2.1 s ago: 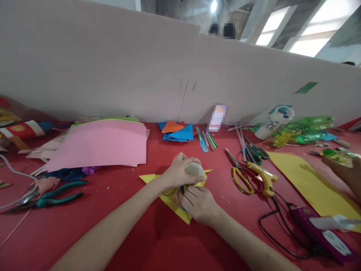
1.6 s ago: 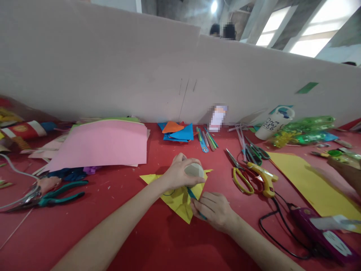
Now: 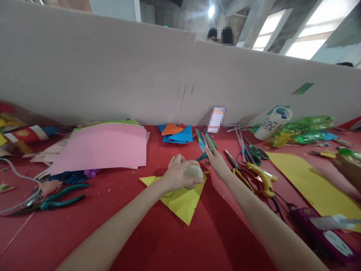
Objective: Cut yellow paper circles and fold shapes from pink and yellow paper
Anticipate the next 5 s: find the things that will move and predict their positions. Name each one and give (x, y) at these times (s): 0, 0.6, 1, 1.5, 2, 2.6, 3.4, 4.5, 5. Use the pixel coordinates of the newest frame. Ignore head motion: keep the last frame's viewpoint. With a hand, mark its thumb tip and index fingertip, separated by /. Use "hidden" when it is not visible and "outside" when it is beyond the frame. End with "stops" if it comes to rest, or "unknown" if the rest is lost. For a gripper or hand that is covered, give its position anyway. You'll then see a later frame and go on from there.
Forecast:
small white paper cup: (192, 175) (191, 176) (192, 176) (192, 176) (192, 176) (192, 176) (191, 174) (183, 162) (211, 151)
teal marker: (204, 156) hidden hidden hidden hidden (190, 155) (207, 166) (228, 171) (240, 163)
left hand: (204, 182)/(200, 168) (202, 177)/(200, 165) (202, 177)/(200, 166) (201, 176)/(199, 165) (200, 176)/(199, 166) (201, 175)/(200, 166) (199, 174)/(199, 164) (179, 149)/(183, 150) (222, 154)/(210, 143)
right hand: (205, 145)/(203, 156) (176, 149)/(182, 161) (171, 151)/(180, 161) unknown

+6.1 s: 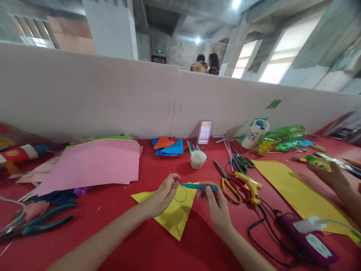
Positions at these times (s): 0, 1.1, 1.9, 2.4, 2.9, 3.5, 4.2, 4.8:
yellow triangular paper: (174, 211) (170, 212) (170, 212) (161, 194) (130, 164) (136, 154) (117, 138) (124, 139)
teal marker: (199, 187) (180, 198) (208, 161) stops
scissors with yellow and red handles: (227, 183) (227, 183) (226, 181) (211, 178) (179, 173) (184, 160) (183, 161) (168, 172)
left hand: (177, 184)/(181, 182) (167, 204)/(176, 187) (165, 207)/(169, 187) (162, 188)/(167, 181) (141, 157)/(148, 156) (113, 141)/(145, 149) (131, 148)/(130, 141) (136, 148)/(134, 143)
right hand: (207, 186)/(201, 186) (184, 198)/(179, 196) (227, 182)/(232, 182) unknown

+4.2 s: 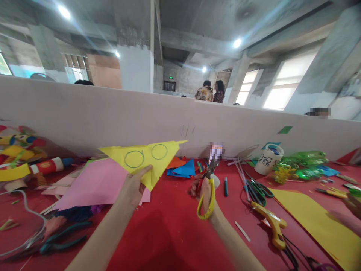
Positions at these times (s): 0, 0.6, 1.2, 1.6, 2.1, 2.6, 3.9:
yellow triangular paper: (148, 160) (154, 161) (159, 164) (160, 165) (161, 166) (161, 166) (164, 168)
scissors with yellow and red handles: (207, 187) (193, 196) (192, 196) (193, 197) (194, 197) (194, 196) (197, 195)
left hand: (152, 167)/(151, 160) (158, 168)/(154, 162) (165, 170)/(162, 166) (167, 170)/(163, 165) (166, 172)/(163, 166) (167, 172)/(163, 166) (170, 175)/(168, 169)
right hand: (202, 177)/(195, 180) (187, 193)/(184, 202) (187, 192)/(186, 204) (190, 190)/(187, 204) (191, 191)/(190, 206) (190, 191)/(193, 207) (195, 192)/(187, 204)

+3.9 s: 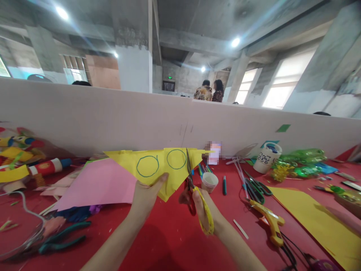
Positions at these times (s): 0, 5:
scissors with yellow and red handles: (194, 193) (188, 202)
right hand: (193, 191)/(185, 203) (189, 200)/(175, 217)

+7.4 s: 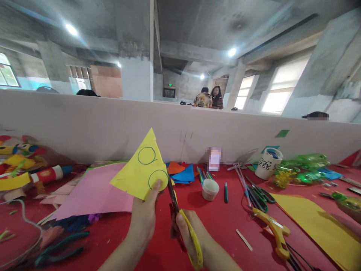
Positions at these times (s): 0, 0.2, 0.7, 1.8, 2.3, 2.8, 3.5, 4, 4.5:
yellow triangular paper: (143, 169) (146, 170) (147, 168) (151, 163) (150, 163) (160, 167) (161, 166) (163, 166) (168, 164)
left hand: (160, 181)/(153, 171) (163, 182)/(160, 179) (164, 183)/(161, 181) (160, 179)/(156, 173) (158, 177)/(155, 170) (166, 183)/(164, 179) (166, 182)/(164, 177) (164, 183)/(163, 176) (161, 179)/(158, 170)
right hand: (177, 212)/(175, 237) (179, 212)/(174, 237) (180, 211)/(177, 231) (178, 209)/(184, 229) unknown

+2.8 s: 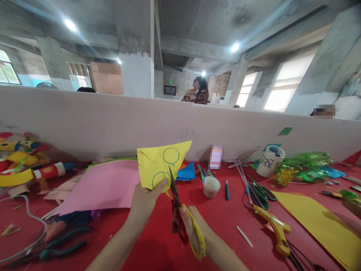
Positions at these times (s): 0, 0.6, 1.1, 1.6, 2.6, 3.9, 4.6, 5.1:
yellow triangular paper: (161, 164) (162, 164) (164, 163) (169, 161) (180, 175) (177, 173) stops
left hand: (167, 180)/(165, 176) (167, 179)/(165, 174) (165, 180)/(164, 173) (162, 177)/(159, 167) (167, 181)/(165, 175) (167, 179)/(166, 179) (166, 180)/(162, 185) (166, 180)/(162, 185)
right hand: (183, 206)/(175, 233) (181, 211)/(179, 226) (181, 212)/(180, 227) (180, 211)/(182, 228) (183, 208)/(173, 231) (183, 208)/(178, 231) (179, 213)/(183, 228) (177, 213)/(184, 229)

